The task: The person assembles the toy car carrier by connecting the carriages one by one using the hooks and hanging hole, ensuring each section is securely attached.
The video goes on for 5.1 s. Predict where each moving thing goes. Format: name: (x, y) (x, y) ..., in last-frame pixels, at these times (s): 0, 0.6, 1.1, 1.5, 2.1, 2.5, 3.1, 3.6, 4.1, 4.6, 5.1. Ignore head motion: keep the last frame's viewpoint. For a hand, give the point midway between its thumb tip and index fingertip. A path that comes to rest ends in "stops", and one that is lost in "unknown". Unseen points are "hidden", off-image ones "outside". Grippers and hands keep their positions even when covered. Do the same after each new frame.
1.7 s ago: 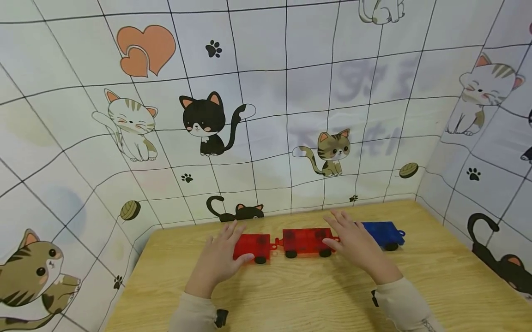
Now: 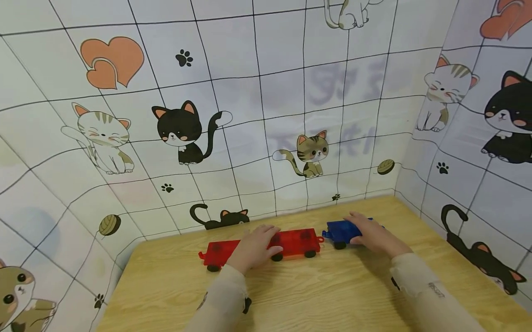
left hand: (285, 239) (298, 243) (295, 243) (296, 244) (295, 242) (294, 244) (292, 243) stops

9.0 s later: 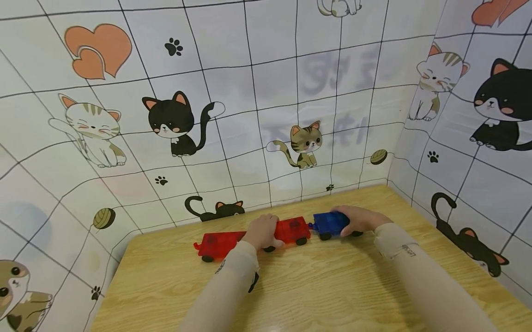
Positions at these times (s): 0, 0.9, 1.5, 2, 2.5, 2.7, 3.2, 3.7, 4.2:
left hand: (285, 233) (253, 233) (240, 244) stops
right hand: (338, 223) (340, 223) (342, 223) (344, 223) (324, 218) (302, 222) (289, 234) stops

